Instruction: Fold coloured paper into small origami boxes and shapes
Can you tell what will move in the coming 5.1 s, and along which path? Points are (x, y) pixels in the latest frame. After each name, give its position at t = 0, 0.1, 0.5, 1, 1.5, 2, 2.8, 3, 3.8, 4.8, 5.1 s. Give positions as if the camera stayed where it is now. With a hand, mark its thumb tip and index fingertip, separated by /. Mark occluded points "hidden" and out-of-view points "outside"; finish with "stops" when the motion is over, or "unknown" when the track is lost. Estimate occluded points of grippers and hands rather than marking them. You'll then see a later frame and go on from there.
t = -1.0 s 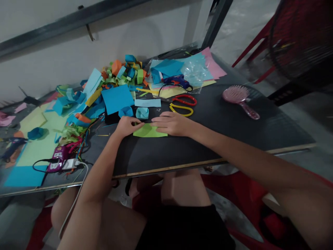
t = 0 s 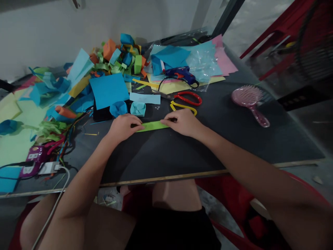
lime green paper sheet: (152, 126) (151, 126) (151, 125) (149, 126) (143, 126) (147, 126) (146, 122) (145, 123) (149, 117) stops
left hand: (143, 127)/(141, 129) (143, 127)/(140, 128) (141, 124)/(139, 127) (148, 130)/(154, 124) (174, 151)/(161, 125) (163, 145)/(140, 125) (155, 135)/(147, 128) (141, 131)/(137, 134) (142, 123)/(144, 123) (141, 127)/(142, 128) (142, 127)/(142, 129)
right hand: (159, 121)/(164, 125) (158, 121)/(165, 125) (158, 120)/(166, 124) (160, 119)/(154, 115) (155, 132)/(143, 121) (160, 146)/(153, 124) (157, 128)/(162, 128) (156, 126)/(160, 124) (156, 118)/(153, 123) (161, 124)/(160, 124) (160, 122)/(160, 123)

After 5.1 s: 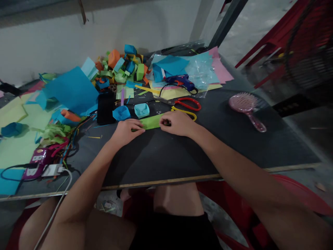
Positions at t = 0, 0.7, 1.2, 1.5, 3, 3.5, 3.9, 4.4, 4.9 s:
lime green paper sheet: (152, 122) (151, 123) (150, 123) (150, 122) (142, 123) (149, 122) (142, 124) (145, 124) (149, 126)
left hand: (144, 130)/(144, 132) (144, 130)/(145, 131) (142, 126)/(140, 129) (142, 126)/(140, 129) (143, 137)/(144, 128) (139, 137)/(144, 129) (130, 138)/(135, 131) (134, 134)/(136, 125) (135, 134)/(134, 125)
right hand: (162, 126)/(162, 127) (160, 126)/(161, 128) (159, 121)/(163, 125) (158, 119)/(162, 122) (152, 124)/(142, 116) (157, 136)/(152, 123) (168, 134)/(166, 122) (155, 139)/(145, 129) (165, 145)/(158, 130)

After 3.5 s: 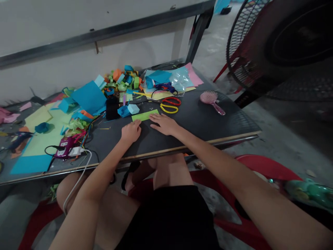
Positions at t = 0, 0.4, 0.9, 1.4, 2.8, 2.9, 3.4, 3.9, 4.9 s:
lime green paper sheet: (145, 115) (140, 118) (142, 117) (145, 118) (145, 125) (144, 128) (142, 125) stops
left hand: (138, 126)/(142, 121) (131, 128)/(135, 124) (135, 125)/(136, 119) (135, 124)/(134, 119) (144, 130)/(143, 127) (143, 133)/(144, 127) (140, 132)/(140, 128) (132, 131)/(135, 128) (131, 128)/(133, 128)
right hand: (151, 125)/(148, 117) (159, 122)/(157, 115) (149, 127)/(142, 121) (157, 130)/(152, 121) (156, 123)/(147, 122) (152, 122)/(144, 120) (148, 125)/(148, 126) (150, 123)/(145, 125) (149, 124)/(150, 125)

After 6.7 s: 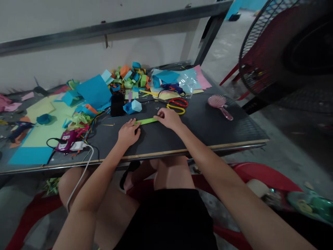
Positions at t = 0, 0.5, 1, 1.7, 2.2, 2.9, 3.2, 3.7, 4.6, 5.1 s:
left hand: (138, 130)/(140, 123) (139, 130)/(140, 123) (139, 130)/(140, 122) (139, 129)/(139, 121) (135, 123)/(136, 121) (137, 125)/(138, 125) (137, 126)/(138, 127) (135, 127)/(136, 129) (134, 126)/(133, 128) (133, 124)/(129, 128)

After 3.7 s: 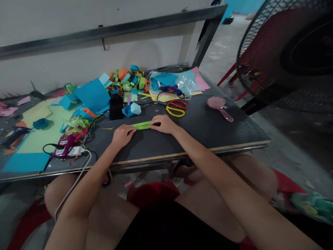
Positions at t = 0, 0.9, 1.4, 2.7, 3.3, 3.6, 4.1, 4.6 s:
lime green paper sheet: (143, 126) (143, 126) (142, 124) (143, 126) (143, 123) (145, 123) (148, 118) (144, 122)
left hand: (135, 130)/(136, 132) (134, 128)/(133, 131) (133, 126)/(128, 131) (134, 133)/(138, 127) (139, 132)/(141, 125) (142, 135)/(144, 125) (143, 124)/(144, 120) (141, 124)/(142, 124)
right hand: (148, 129)/(149, 129) (150, 124)/(155, 126) (150, 121)/(155, 124) (152, 126)/(146, 127) (152, 133)/(146, 123) (152, 133)/(147, 123) (146, 127)/(142, 118) (147, 125)/(142, 125)

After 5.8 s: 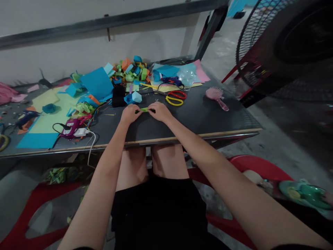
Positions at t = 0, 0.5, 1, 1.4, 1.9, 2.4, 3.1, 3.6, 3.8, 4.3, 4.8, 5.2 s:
left hand: (142, 112)/(140, 114) (141, 112)/(137, 114) (138, 112)/(137, 113) (141, 115)/(144, 114) (147, 122)/(144, 113) (146, 121)/(144, 113) (146, 121)/(144, 114) (144, 120)/(140, 112) (144, 119)/(140, 112) (143, 118)/(140, 111) (142, 117)/(140, 110) (143, 116)/(147, 111)
right hand: (149, 111)/(146, 112) (148, 110)/(150, 111) (150, 109)/(152, 108) (150, 110)/(148, 112) (153, 120)/(149, 111) (153, 120)/(150, 112) (154, 118)/(150, 112) (154, 117)/(150, 112) (154, 117)/(150, 111) (154, 113)/(149, 109) stops

